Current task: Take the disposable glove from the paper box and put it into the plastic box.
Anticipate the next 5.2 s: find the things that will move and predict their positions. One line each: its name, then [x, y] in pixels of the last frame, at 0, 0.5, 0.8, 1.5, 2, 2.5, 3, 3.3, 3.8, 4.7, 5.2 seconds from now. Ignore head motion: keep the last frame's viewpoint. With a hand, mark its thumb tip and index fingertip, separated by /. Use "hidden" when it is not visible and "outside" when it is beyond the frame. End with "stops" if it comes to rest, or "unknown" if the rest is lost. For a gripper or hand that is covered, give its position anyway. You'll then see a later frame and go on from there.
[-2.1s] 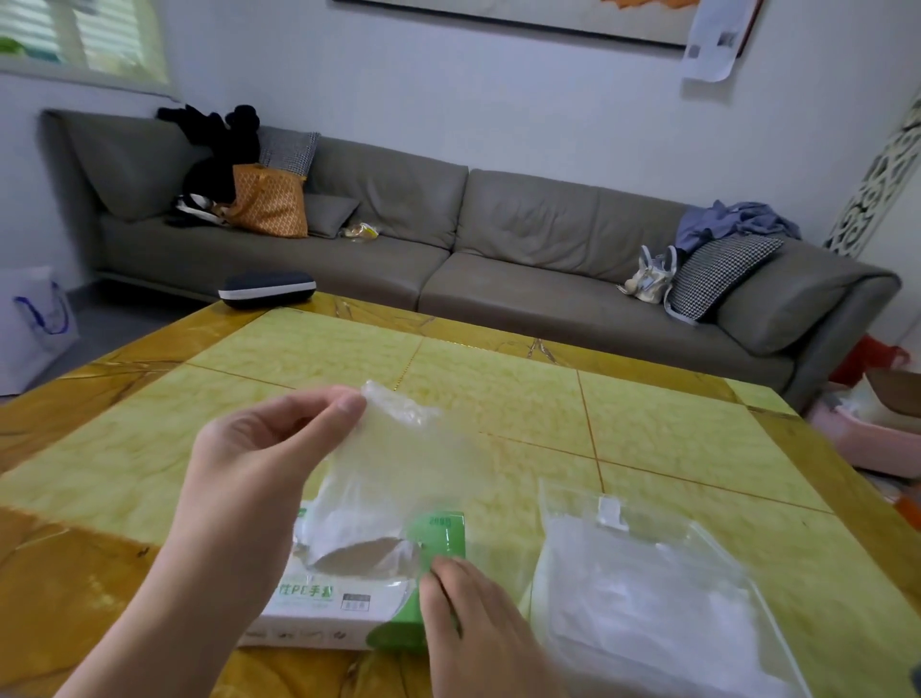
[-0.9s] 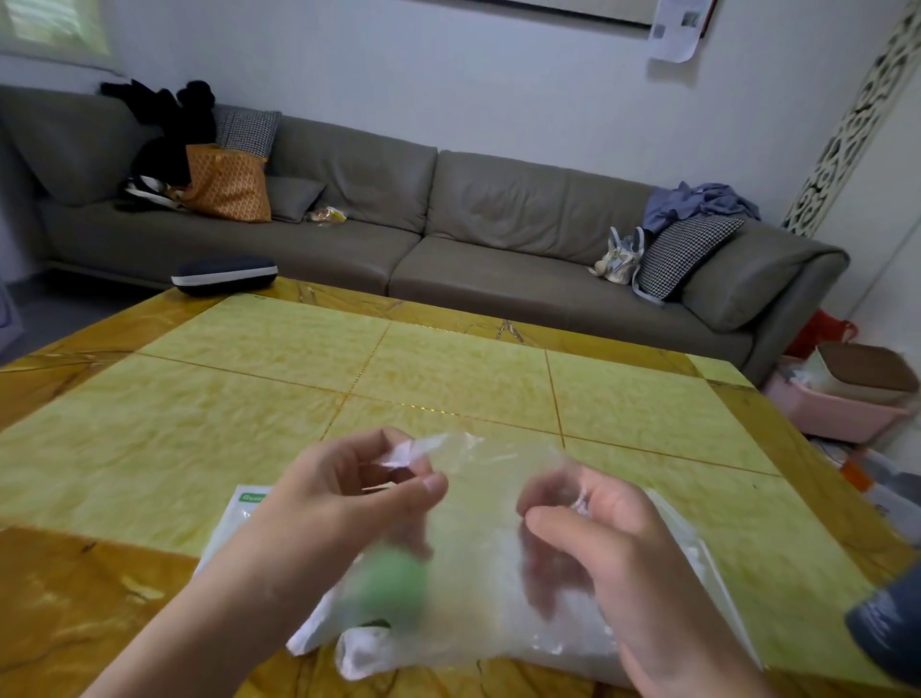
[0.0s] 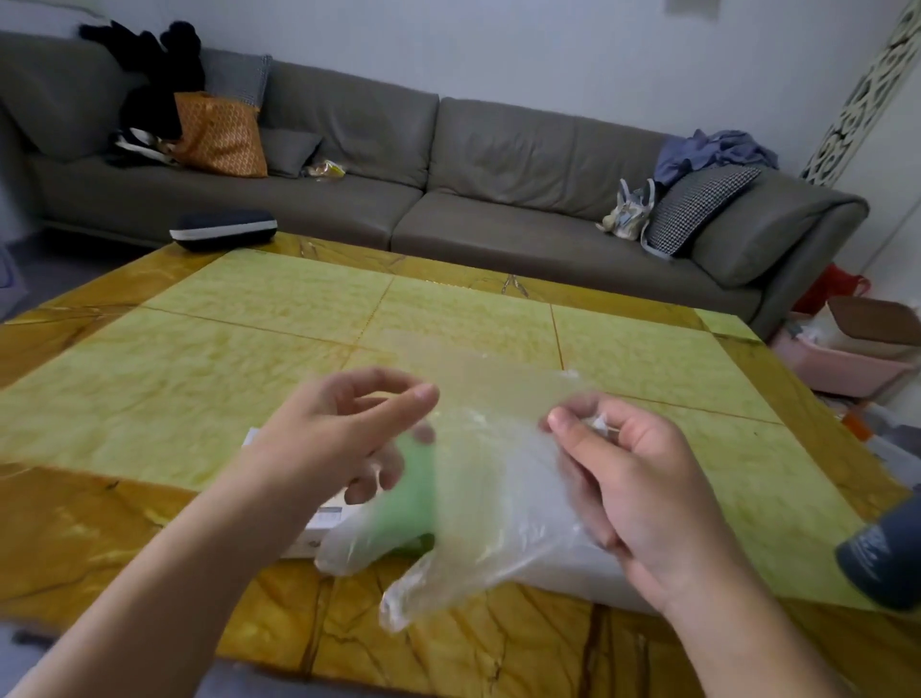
clear disposable glove: [468, 482] [529, 440] [604, 446] [639, 507] [609, 516] [607, 521] [598, 523] [615, 522] hidden hidden hidden
clear disposable glove: hidden hidden hidden hidden hidden hidden hidden hidden hidden [325, 401] [451, 486]
left hand: [433, 393]/[437, 406] [435, 372]/[445, 381] [523, 359]/[515, 334] [614, 540]/[620, 465] [573, 531]/[605, 491] [588, 531]/[585, 516] [560, 529]/[556, 449] [563, 512]/[578, 477] [368, 480]/[341, 505] [279, 332]/[303, 351] [425, 379]/[444, 433]
right hand: [559, 420]/[551, 437] [629, 405]/[615, 427] [699, 437]/[705, 473] [728, 509]/[733, 484] [615, 555]/[628, 501] [619, 558]/[622, 521] [636, 566]/[610, 482] [667, 538]/[627, 503] [443, 537]/[407, 520] [417, 577]/[394, 560] [483, 421]/[488, 443]

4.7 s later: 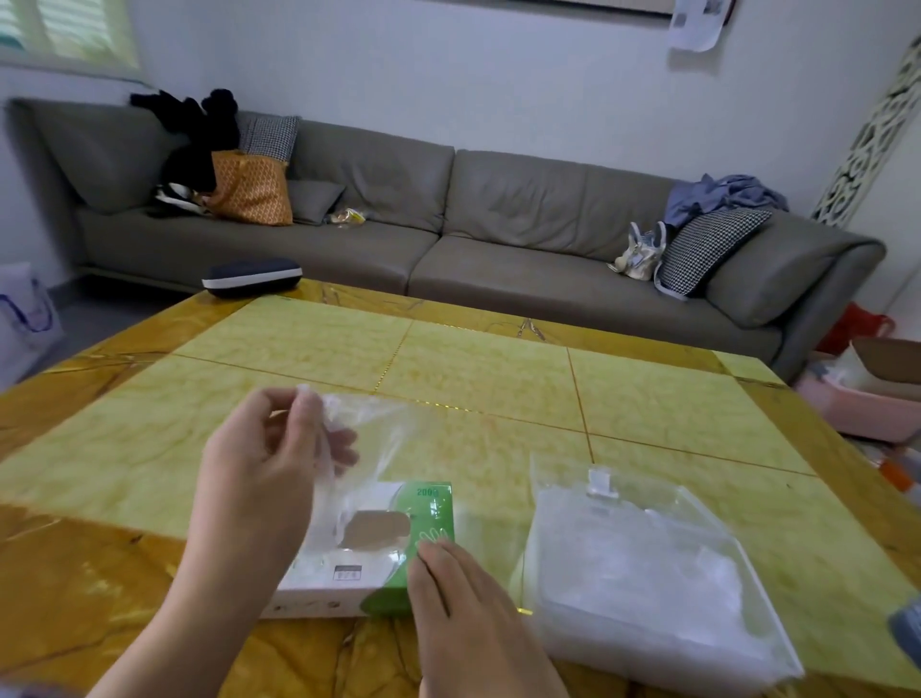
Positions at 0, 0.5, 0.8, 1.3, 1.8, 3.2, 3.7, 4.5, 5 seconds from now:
clear disposable glove: [353, 461] [479, 554] [505, 553] [500, 515] [458, 506] [538, 587] [535, 568] [525, 564] [568, 553]
left hand: [310, 393]/[332, 411] [453, 444]/[471, 497] [478, 492]/[475, 517] [433, 479]/[454, 483] [401, 443]/[422, 464] [444, 479]/[455, 505] [441, 462]/[455, 485] [415, 434]/[435, 442] [474, 472]/[479, 494]
right hand: [440, 646]/[415, 626] [510, 485]/[516, 508] [563, 480]/[558, 505] [563, 513]/[565, 529] [554, 530]/[567, 547] [599, 475]/[583, 509] [604, 472]/[590, 504] [596, 478]/[582, 508] [658, 470]/[638, 493]

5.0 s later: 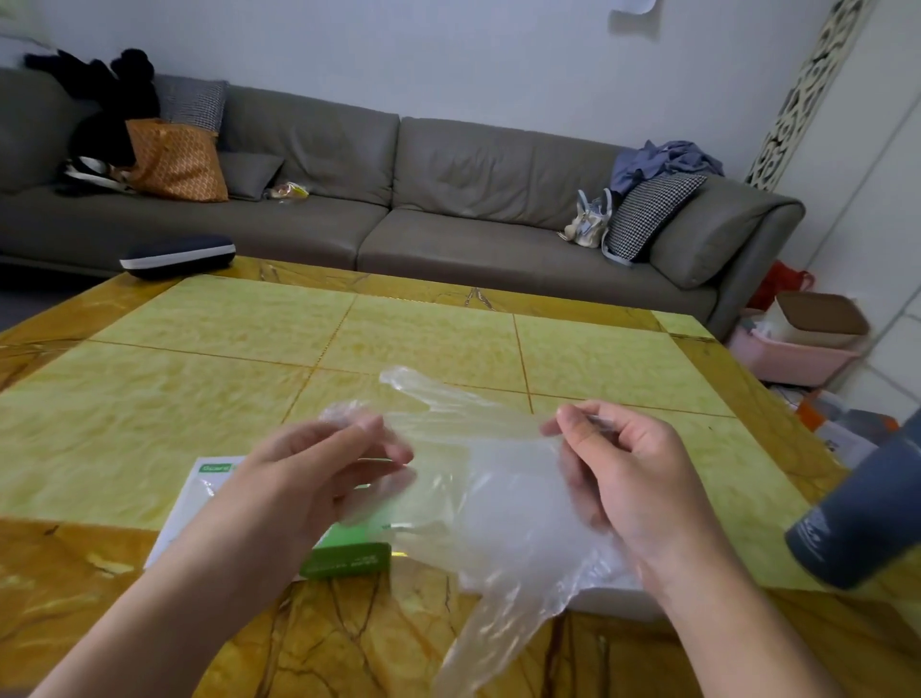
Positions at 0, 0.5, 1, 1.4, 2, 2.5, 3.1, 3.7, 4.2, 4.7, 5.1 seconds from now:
clear disposable glove: [482, 496] [553, 488] [584, 496] [580, 519] [578, 518] [567, 533] [568, 547] hidden hidden hidden hidden
clear disposable glove: hidden hidden hidden hidden hidden hidden hidden hidden hidden [308, 489] [343, 411]
left hand: [386, 428]/[397, 449] [501, 410]/[504, 373] [593, 548]/[586, 451] [571, 551]/[575, 485] [596, 516]/[628, 464] [532, 552]/[525, 515] [510, 537]/[514, 528] [492, 514]/[526, 485] [309, 534]/[295, 539] [293, 466]/[298, 476] [300, 396]/[288, 362]
right hand: [567, 414]/[548, 437] [637, 418]/[626, 451] [626, 448]/[636, 469] [630, 466]/[627, 432] [598, 555]/[541, 486] [603, 567]/[561, 497] [608, 567]/[611, 563] [605, 507]/[582, 495] [355, 540]/[342, 573] [390, 581]/[386, 550] [369, 584]/[345, 560]

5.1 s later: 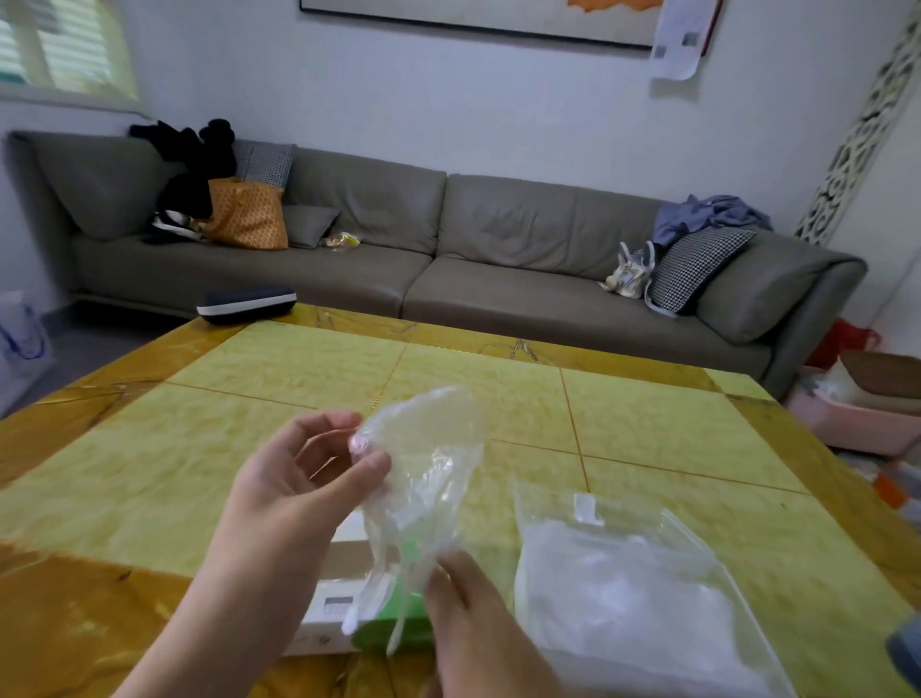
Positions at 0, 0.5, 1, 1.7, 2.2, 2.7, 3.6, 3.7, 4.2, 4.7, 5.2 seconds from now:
clear disposable glove: [420, 482] [491, 561] [478, 550] [486, 599] [535, 613] [530, 579] [550, 538] [556, 528] [619, 491] [665, 600] [677, 614]
left hand: [383, 466]/[369, 429] [511, 566]/[517, 551] [502, 498]/[496, 524] [488, 516]/[490, 546] [469, 534]/[462, 554] [491, 547]/[476, 560] [437, 481]/[431, 516] [448, 494]/[474, 508] [509, 506]/[510, 527] [715, 592]/[698, 514] [678, 663]/[642, 558]
right hand: [430, 665]/[407, 635] [511, 521]/[512, 544] [523, 519]/[533, 545] [548, 518]/[537, 516] [584, 525]/[575, 530] [587, 523]/[584, 537] [626, 491]/[620, 511] [625, 490]/[618, 508] [691, 472]/[677, 492] [721, 547]/[743, 602] [731, 563]/[752, 579]

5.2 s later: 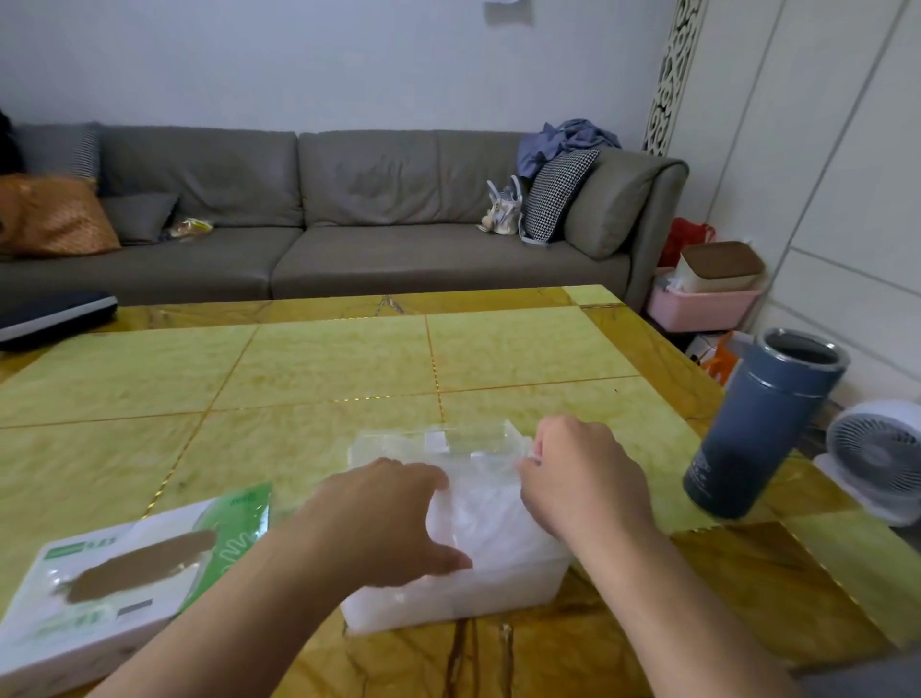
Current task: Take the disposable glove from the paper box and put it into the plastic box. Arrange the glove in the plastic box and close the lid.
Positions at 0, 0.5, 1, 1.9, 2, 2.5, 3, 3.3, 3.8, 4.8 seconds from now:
clear disposable glove: [482, 511] [464, 526] [454, 530] [458, 545] [457, 545] [454, 543] [460, 547] hidden hidden hidden
left hand: [474, 553]/[455, 471] [449, 547]/[453, 495] [453, 557]/[412, 534] [429, 564]/[415, 543] [426, 566]/[412, 545] [404, 542]/[394, 540] [403, 565]/[396, 555] [352, 570]/[375, 580] [319, 534]/[314, 536] [282, 494]/[274, 522]
right hand: [530, 453]/[543, 462] [485, 515]/[485, 506] [487, 554]/[470, 505] [488, 568]/[505, 547] [486, 568]/[504, 548] [498, 564]/[510, 550] [487, 566]/[502, 545] [446, 546]/[479, 537] [476, 505]/[434, 486] [538, 452]/[535, 472]

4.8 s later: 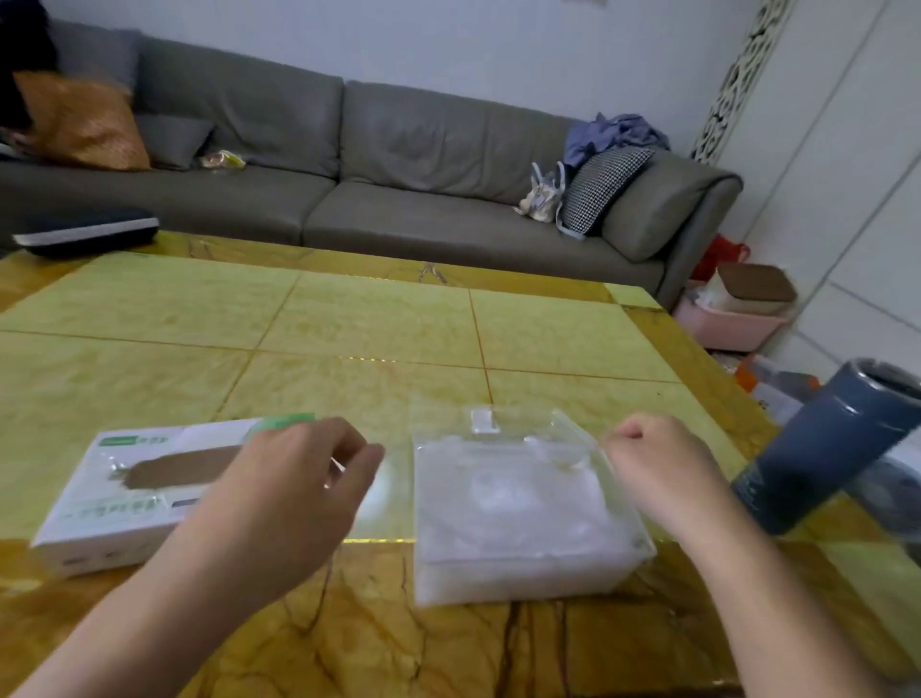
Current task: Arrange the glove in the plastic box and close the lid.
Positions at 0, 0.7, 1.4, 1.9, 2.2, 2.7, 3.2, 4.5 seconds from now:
clear plastic box with hinged lid: [521, 511] [464, 492] [467, 489] stops
left hand: [378, 444]/[364, 470] [392, 415]/[387, 402] [440, 446]/[374, 390] [461, 506]/[466, 515] [476, 493]/[435, 531] [482, 485]/[479, 393] [470, 491]/[469, 386] [450, 471]/[415, 481]
right hand: [613, 442]/[605, 461] [557, 435]/[547, 469] [520, 428]/[520, 442] [486, 496]/[477, 503] [489, 490]/[517, 534] [481, 501]/[489, 457] [510, 511]/[490, 460] [520, 512]/[506, 502]

